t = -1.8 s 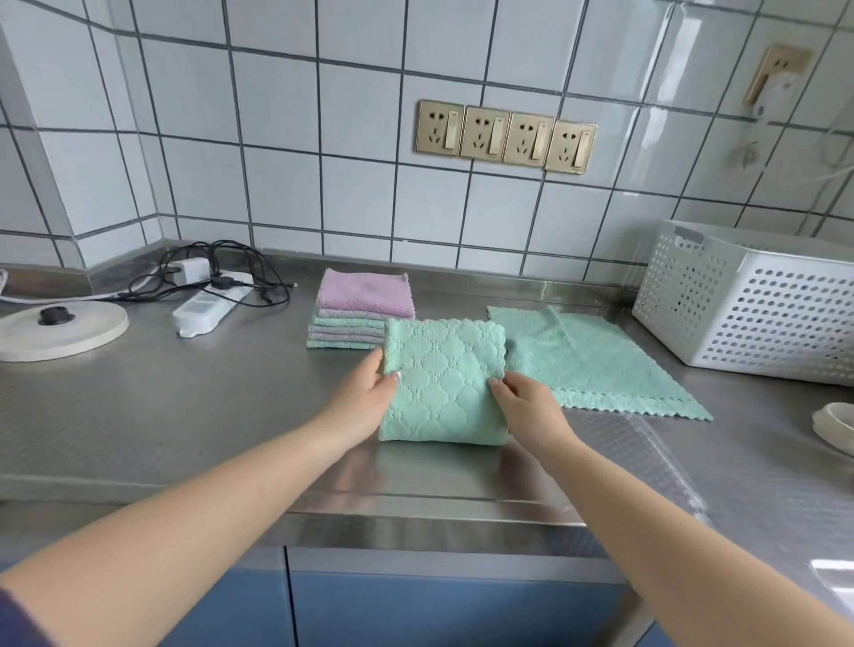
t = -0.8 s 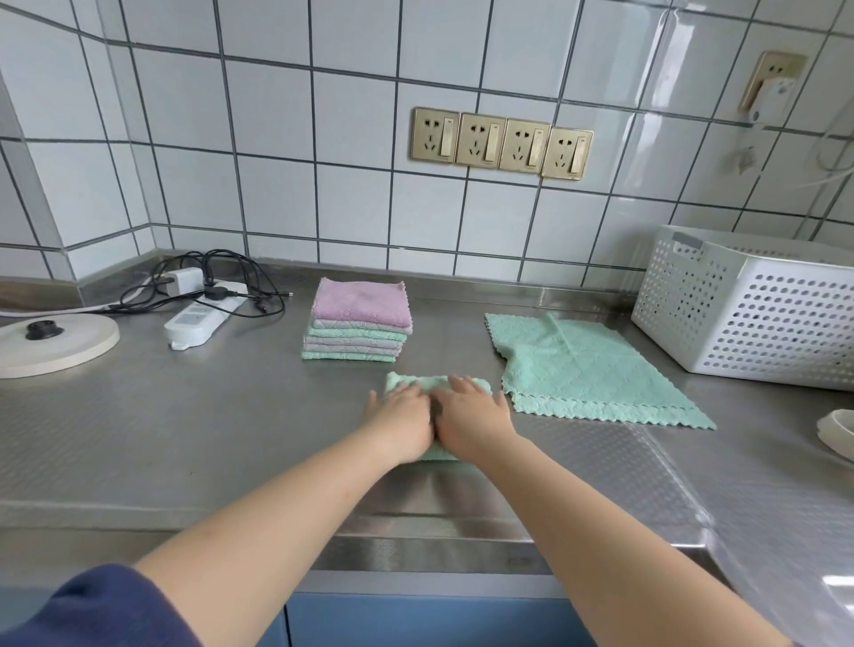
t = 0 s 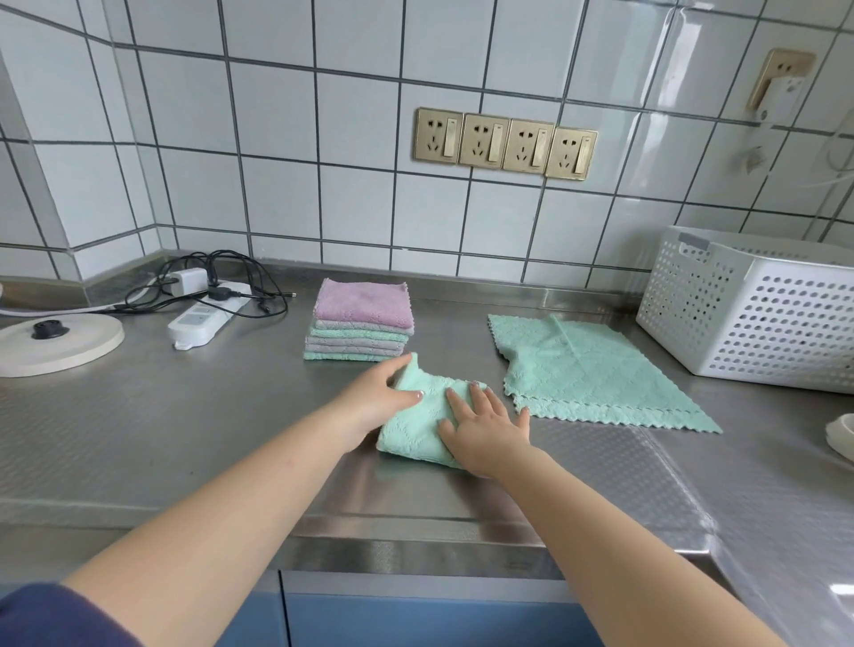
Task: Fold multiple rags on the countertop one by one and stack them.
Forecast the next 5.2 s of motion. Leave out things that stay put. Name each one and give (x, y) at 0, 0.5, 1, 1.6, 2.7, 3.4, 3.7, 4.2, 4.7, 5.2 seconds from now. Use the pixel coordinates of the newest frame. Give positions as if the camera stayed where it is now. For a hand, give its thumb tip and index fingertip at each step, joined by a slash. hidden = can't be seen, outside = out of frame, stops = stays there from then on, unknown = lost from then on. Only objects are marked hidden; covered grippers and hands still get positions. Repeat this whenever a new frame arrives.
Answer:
green cleaning rag: (427, 419) (425, 373) (366, 276) (367, 290) stops
pink and green cleaning rag: (591, 367) (591, 367) (591, 367) (591, 367) (591, 367) (574, 369) (573, 366) (566, 351) (565, 306) (520, 359)
left hand: (431, 401)/(420, 356) (401, 375)/(413, 330) (352, 270)/(346, 248) (345, 266)/(342, 264) (394, 277)/(394, 258) (558, 398)/(557, 379) (547, 391)/(544, 380) (517, 338)/(532, 340) (497, 246)/(518, 240) (427, 315)/(443, 308)
right hand: (445, 416)/(450, 385) (443, 386)/(463, 352) (393, 279)/(405, 262) (396, 272)/(399, 270) (429, 286)/(439, 281) (596, 409)/(592, 395) (605, 396)/(601, 397) (651, 387)/(638, 389) (653, 298)/(646, 283) (637, 374)/(629, 359)

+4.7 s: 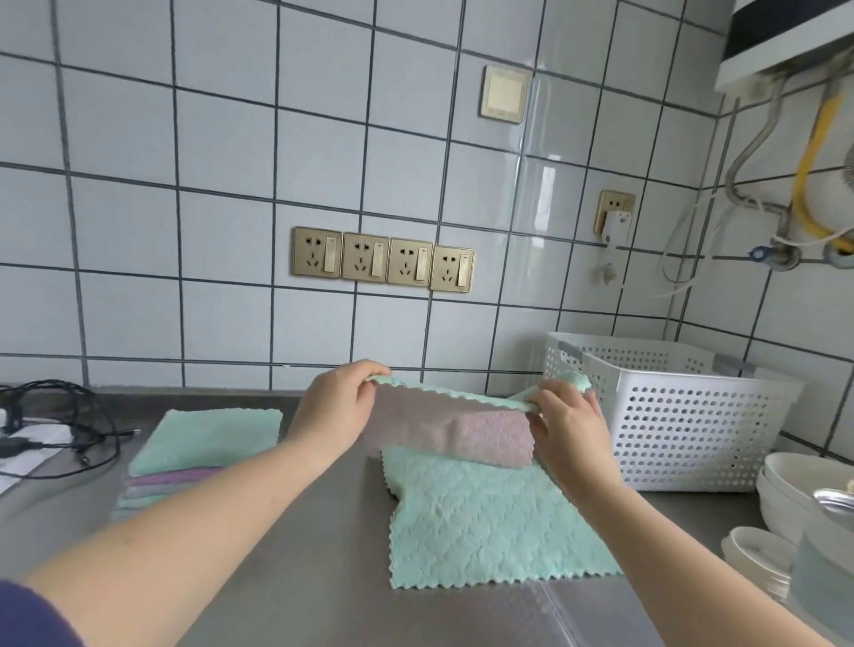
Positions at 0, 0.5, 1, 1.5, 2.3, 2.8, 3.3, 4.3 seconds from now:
pink and green cleaning rag: (460, 422) (392, 532) outside outside outside outside outside outside
left hand: (361, 378)/(386, 369) (245, 493)/(274, 475) outside (221, 592)/(234, 544) (243, 573)/(245, 518) (307, 634)/(327, 576) (272, 632)/(272, 568) outside
right hand: (534, 422)/(525, 406) (512, 543)/(503, 519) outside (459, 602)/(463, 601) (465, 577)/(473, 556) outside/(336, 592) outside/(421, 583) outside

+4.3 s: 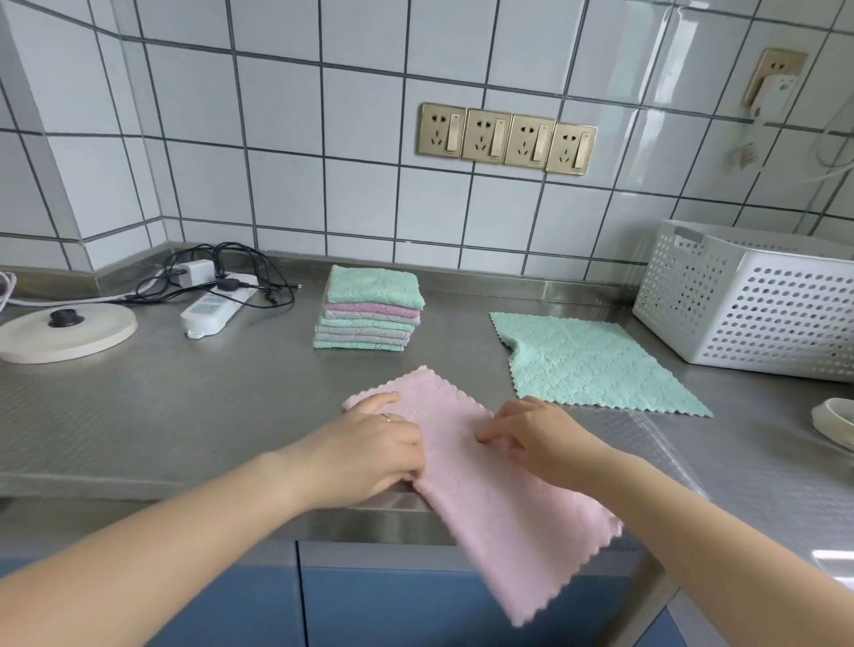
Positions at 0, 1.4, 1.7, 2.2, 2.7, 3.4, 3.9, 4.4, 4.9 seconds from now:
pink and green cleaning rag: (476, 480) (448, 403) (444, 412) (440, 417) (431, 420) (419, 420) (422, 417) (422, 354) (381, 251)
left hand: (401, 465)/(403, 481) (396, 385)/(399, 406) (418, 401)/(402, 353) (414, 406)/(407, 382) (420, 401)/(420, 376) (404, 383)/(395, 348) (407, 411)/(412, 367) (386, 363)/(397, 315) (359, 253)/(354, 228)
right hand: (507, 439)/(472, 439) (497, 389)/(510, 423) (486, 394)/(478, 396) (483, 397)/(465, 388) (437, 401)/(433, 387) (434, 403)/(439, 375) (435, 403)/(439, 375) (457, 363)/(475, 334) (419, 259)/(414, 247)

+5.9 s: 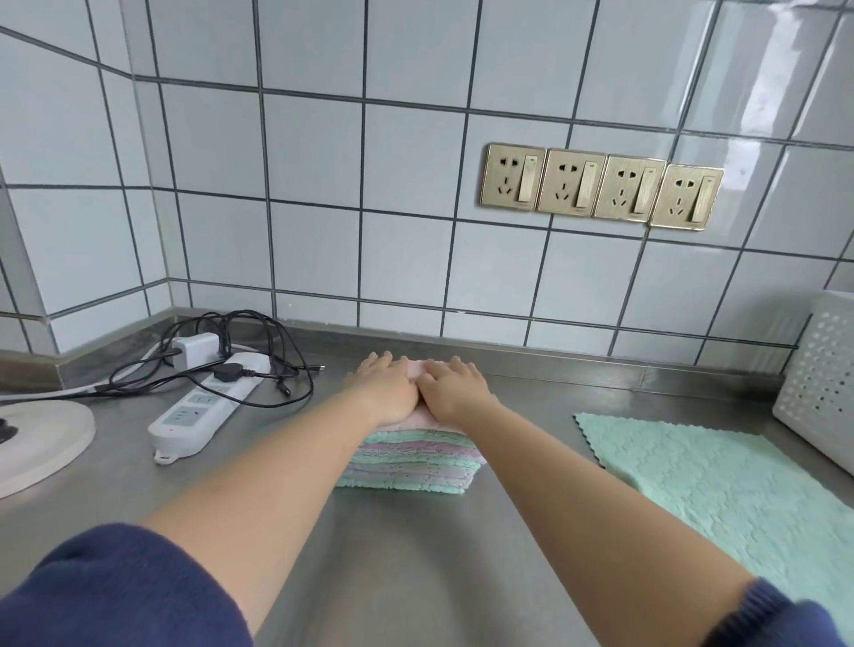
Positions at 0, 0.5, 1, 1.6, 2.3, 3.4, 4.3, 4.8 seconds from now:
pink and green cleaning rag: (727, 500) (727, 500) (727, 500) (735, 523) (649, 613) (621, 574) (614, 569) (621, 574)
left hand: (407, 376)/(400, 354) (414, 355)/(402, 335) (704, 563)/(703, 540) (698, 586)/(706, 579) outside (520, 505)/(510, 446) (642, 571)/(637, 525) (606, 578)/(555, 501)
right hand: (422, 370)/(420, 366) (467, 364)/(488, 333) (752, 516)/(734, 477) (818, 638)/(779, 604) outside (828, 586)/outside (655, 573)/(634, 556) (732, 617)/(749, 561)

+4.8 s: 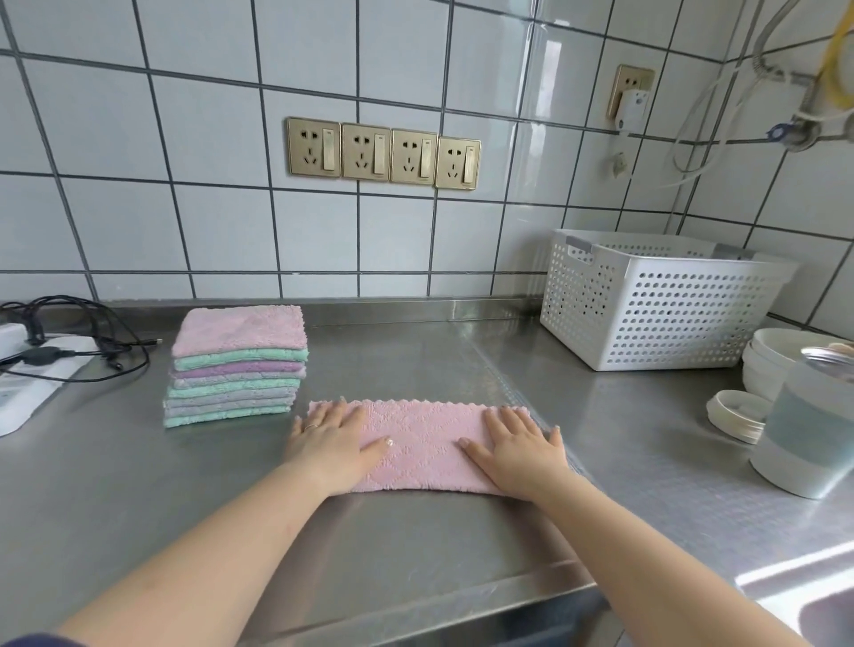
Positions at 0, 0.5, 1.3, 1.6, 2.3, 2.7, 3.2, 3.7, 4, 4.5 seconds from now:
pink and green cleaning rag: (430, 447) (427, 444) (400, 542) (397, 558) (396, 549) (403, 463) (408, 481) (396, 483) (399, 485) (390, 485)
left hand: (387, 437)/(362, 400) (430, 476)/(430, 471) (319, 505)/(331, 516) (313, 574)/(370, 517) (327, 640)/(378, 559) (349, 460)/(312, 389) (362, 466)/(361, 428) (377, 466)/(381, 435) (377, 467)/(379, 435) (361, 438)/(359, 408)
right hand: (461, 437)/(486, 408) (446, 419)/(420, 408) (473, 489)/(447, 507) (496, 575)/(430, 520) (481, 541)/(507, 588) (456, 425)/(474, 463) (460, 439)/(470, 418) (391, 470)/(384, 442) (400, 473)/(420, 433) (400, 473)/(420, 434)

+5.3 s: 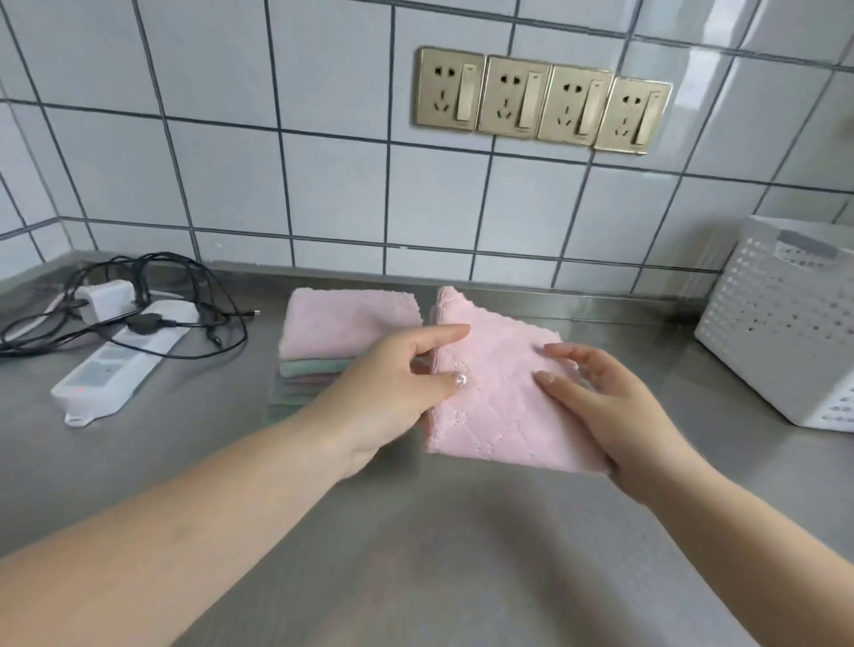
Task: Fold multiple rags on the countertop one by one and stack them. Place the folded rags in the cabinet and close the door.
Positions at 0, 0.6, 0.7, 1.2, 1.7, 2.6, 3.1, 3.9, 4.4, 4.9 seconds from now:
pink and green cleaning rag: (510, 394) (356, 283) (351, 286) (344, 287) (344, 287) (343, 310) (292, 456) hidden hidden hidden
stack of folded rags: (314, 380) (314, 380) (314, 380) (314, 380) (314, 380) (345, 359) (290, 542) hidden hidden hidden
left hand: (464, 376)/(475, 324) (321, 287)/(329, 261) (312, 291)/(321, 265) (343, 291)/(353, 276) (339, 286)/(329, 283) (315, 302)/(306, 340) (254, 424)/(337, 422) unknown
right hand: (537, 372)/(540, 351) (387, 292)/(393, 285) (382, 294)/(388, 288) (351, 282)/(344, 288) (347, 299)/(369, 282) (369, 306)/(376, 345) (271, 438)/(370, 517) unknown

